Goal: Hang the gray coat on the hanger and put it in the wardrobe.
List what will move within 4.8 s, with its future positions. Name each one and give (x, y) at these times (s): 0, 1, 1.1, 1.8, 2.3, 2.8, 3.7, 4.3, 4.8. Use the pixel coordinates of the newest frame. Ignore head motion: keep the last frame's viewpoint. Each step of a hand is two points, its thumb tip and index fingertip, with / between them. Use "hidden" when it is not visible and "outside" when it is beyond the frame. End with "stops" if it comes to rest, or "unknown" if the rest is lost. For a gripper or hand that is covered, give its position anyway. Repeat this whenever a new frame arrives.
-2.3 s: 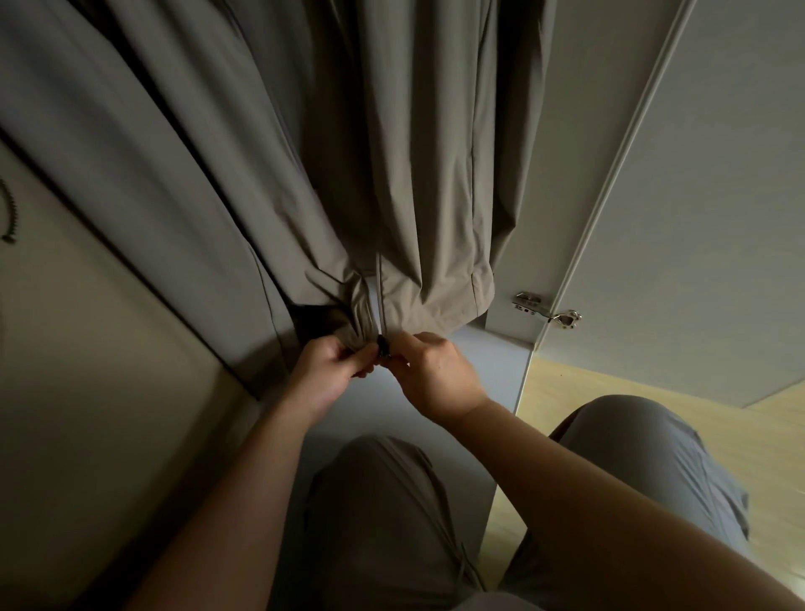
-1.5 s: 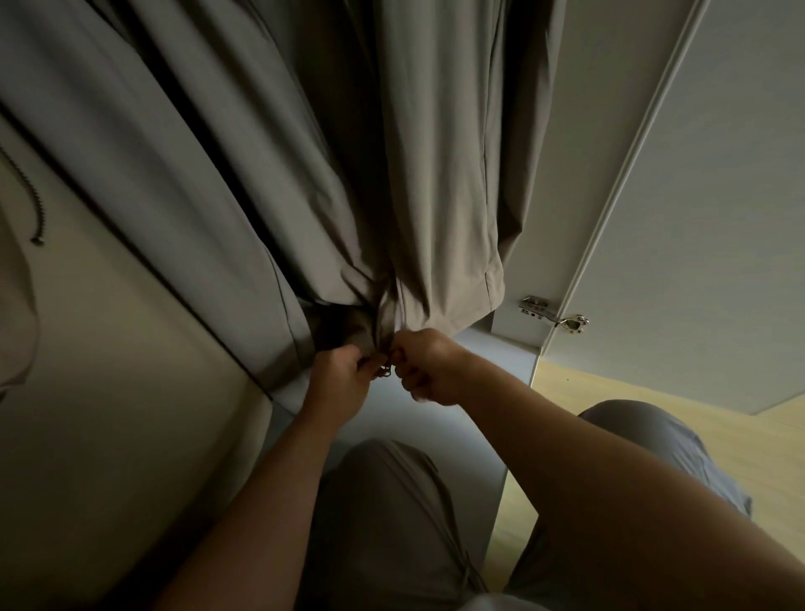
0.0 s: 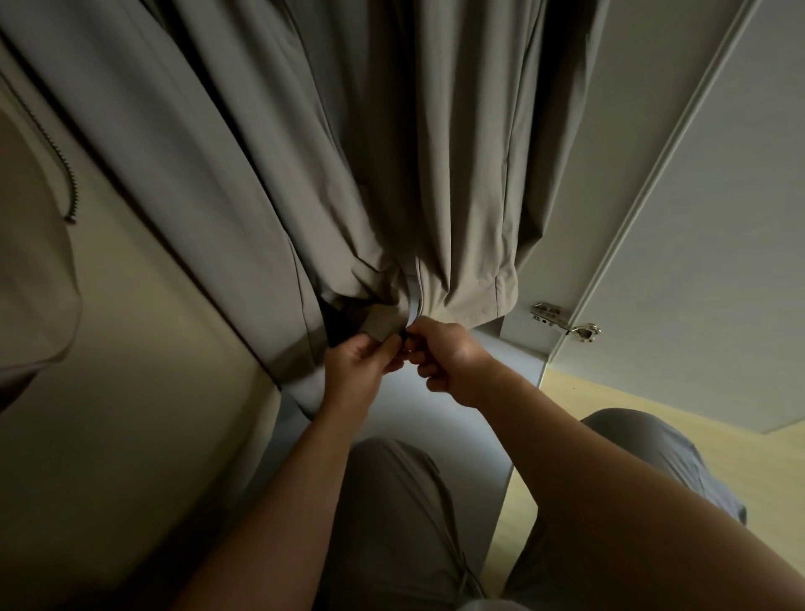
gray zip-up coat: (384, 145) (399, 135) (402, 136) (400, 127) (397, 126) (396, 128) (394, 132) (395, 138) (395, 142)
left hand: (395, 339)/(397, 332) (421, 330)/(419, 344) (424, 331)/(418, 346) (416, 313)/(416, 327) (438, 338)/(410, 317) (435, 333)/(408, 319) (400, 308)/(407, 309) (410, 300)/(406, 300) (416, 305)/(409, 301)
right hand: (412, 330)/(412, 349) (418, 355)/(405, 355) (424, 357)/(409, 355) (442, 354)/(442, 355) (441, 359)/(434, 353) (435, 387)/(432, 354) (436, 339)/(439, 335) (429, 325)/(432, 328) (427, 332)/(429, 335)

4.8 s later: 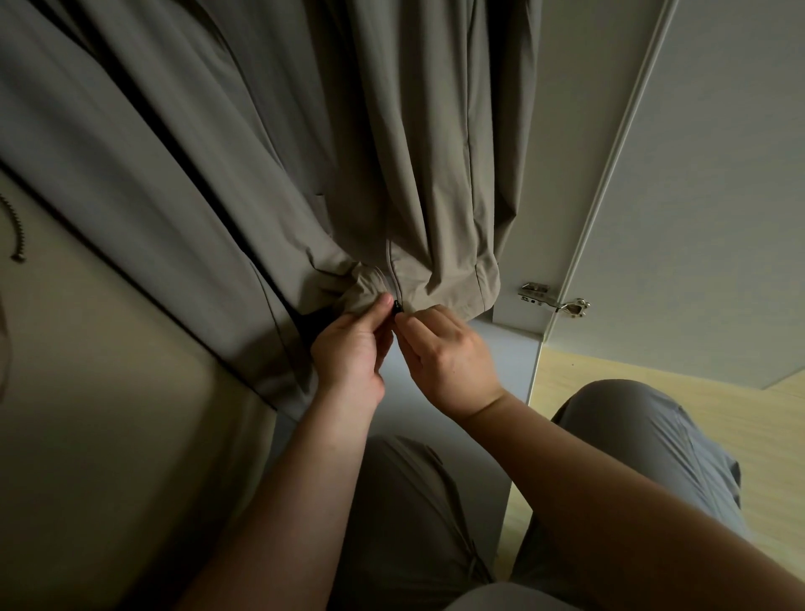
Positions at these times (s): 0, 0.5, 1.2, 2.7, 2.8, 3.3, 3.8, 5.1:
gray zip-up coat: (352, 139) (356, 140) (352, 133) (344, 154) (344, 155) (351, 157) (352, 159) (323, 149)
left hand: (395, 300)/(387, 297) (387, 310)/(392, 314) (380, 316)/(395, 329) (390, 358)/(387, 349) (390, 356)/(382, 354) (394, 354)/(385, 355) (392, 355)/(388, 348) (383, 364)/(378, 372)
right hand: (408, 326)/(411, 329) (405, 331)/(407, 334) (402, 333)/(401, 340) (395, 360)/(399, 361) (390, 359)/(398, 366) (396, 361)/(404, 353) (392, 352)/(410, 351) (402, 302)/(400, 308)

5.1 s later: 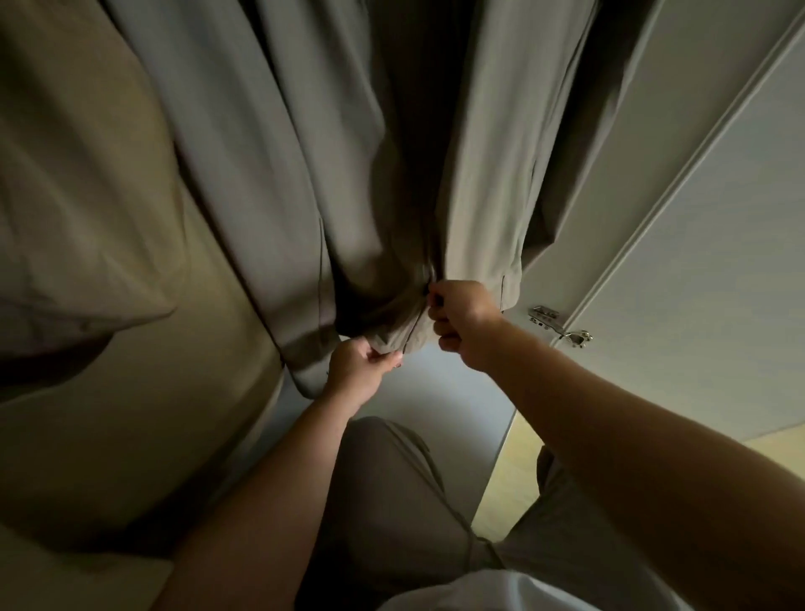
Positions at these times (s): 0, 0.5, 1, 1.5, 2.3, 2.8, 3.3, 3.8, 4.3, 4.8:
gray zip-up coat: (396, 139) (403, 109) (403, 86) (399, 89) outside outside outside outside outside outside
left hand: (400, 353)/(393, 360) (416, 317)/(399, 324) (418, 301)/(395, 295) (422, 219)/(404, 233) outside outside unknown
right hand: (437, 299)/(438, 304) (424, 307)/(422, 318) (449, 164)/(451, 184) (443, 130)/(442, 144) outside unknown

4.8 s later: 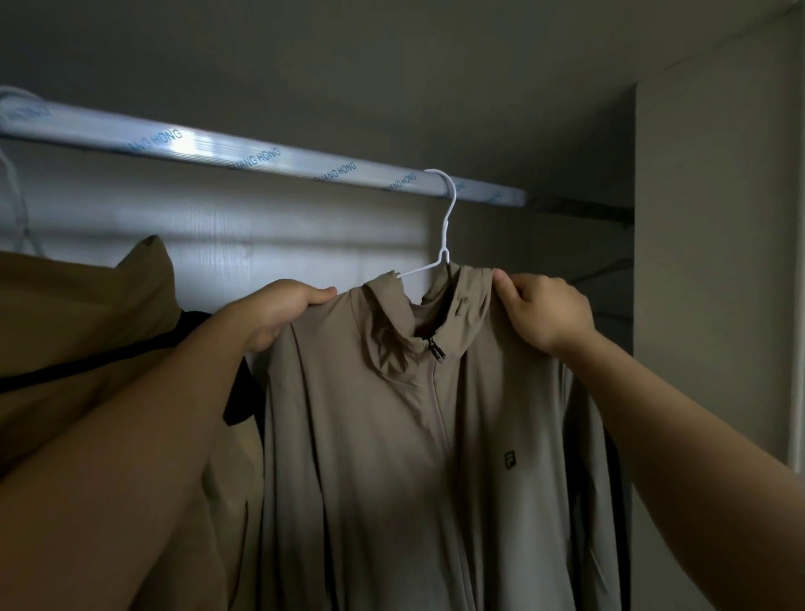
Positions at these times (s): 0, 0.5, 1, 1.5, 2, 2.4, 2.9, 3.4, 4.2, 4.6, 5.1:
gray zip-up coat: (428, 447) (427, 446) (402, 447) (411, 454) (422, 459) (415, 457) (395, 456) (386, 464) (397, 446) (405, 446) (409, 435)
white wire hanger: (444, 253) (445, 253) (439, 253) (440, 255) (445, 254) (443, 253) (400, 250) stops
left hand: (338, 293)/(337, 318) (323, 302)/(332, 312) (293, 271)/(295, 278) (281, 286)/(283, 284) (289, 313)/(311, 323) (271, 307)/(293, 331) (244, 290)/(241, 310) (242, 315)/(246, 319) (304, 279)/(307, 293) (310, 285)/(316, 292) (355, 301)/(357, 319)
right hand: (495, 269)/(504, 308) (497, 269)/(500, 304) (487, 286)/(501, 313) (514, 308)/(514, 318) (589, 340)/(590, 344) (602, 328)/(583, 344) (575, 311)/(567, 314) (572, 359)/(579, 350) (478, 269)/(479, 300) (491, 283)/(502, 291) (446, 280)/(452, 297)

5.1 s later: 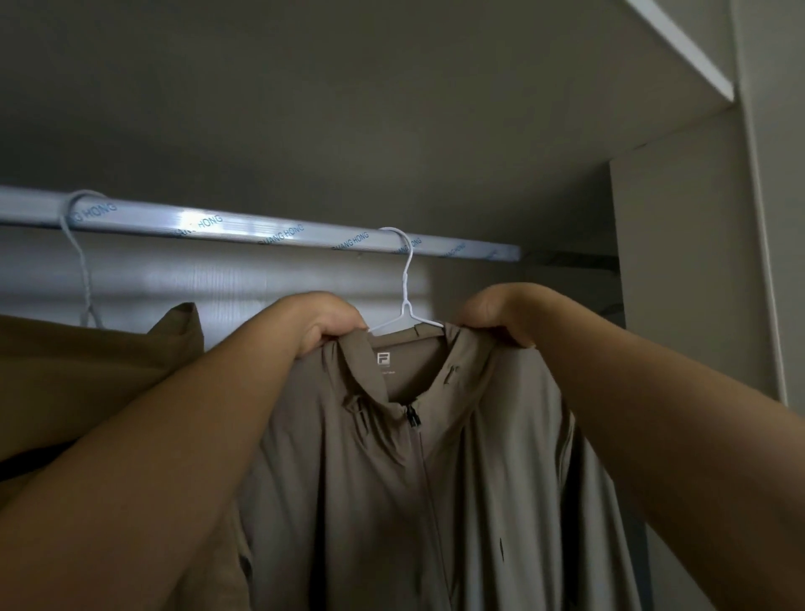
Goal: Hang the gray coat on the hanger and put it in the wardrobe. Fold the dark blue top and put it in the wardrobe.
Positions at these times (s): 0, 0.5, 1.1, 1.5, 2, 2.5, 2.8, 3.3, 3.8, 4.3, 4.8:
gray zip-up coat: (421, 485) (416, 480) (415, 502) (445, 524) (378, 522) (423, 564) (457, 602) outside outside hidden hidden
white wire hanger: (406, 306) (404, 307) (406, 307) (401, 280) (357, 279) (314, 304) hidden hidden hidden hidden hidden
left hand: (367, 354)/(369, 371) (329, 321)/(329, 315) (333, 331)/(336, 346) (411, 286)/(407, 312) (355, 300)/(358, 326) (318, 306)/(329, 335) (297, 305)/(282, 323) outside unknown
right hand: (451, 333)/(457, 347) (490, 291)/(474, 289) (468, 307)/(477, 321) (485, 347)/(475, 328) (421, 413)/(408, 376) (375, 372)/(365, 351) (370, 347)/(370, 359) outside unknown

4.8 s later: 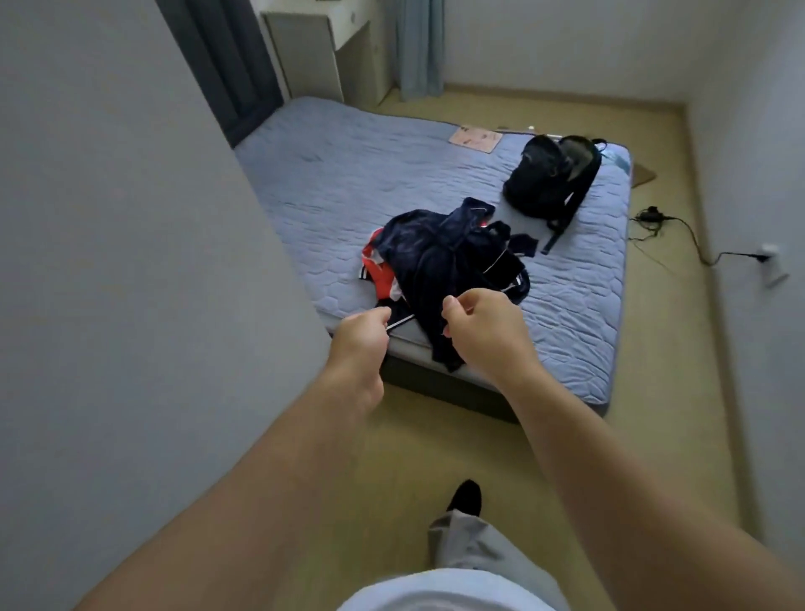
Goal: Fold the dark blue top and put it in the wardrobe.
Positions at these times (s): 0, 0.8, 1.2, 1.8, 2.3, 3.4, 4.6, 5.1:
dark blue velvet top: (447, 262) (447, 262) (439, 270) (444, 263) (465, 248) (610, 222) (600, 163) (594, 143)
left hand: (388, 314)/(395, 318) (450, 307)/(445, 302) (454, 343)/(467, 340) (445, 290)/(449, 288) (480, 160)/(505, 148) outside outside outside
right hand: (447, 294)/(440, 315) (498, 290)/(492, 299) (493, 333)/(489, 341) (476, 320)/(485, 320) (492, 197)/(486, 198) (742, 7)/(754, 23) (732, 97)/(740, 78) outside

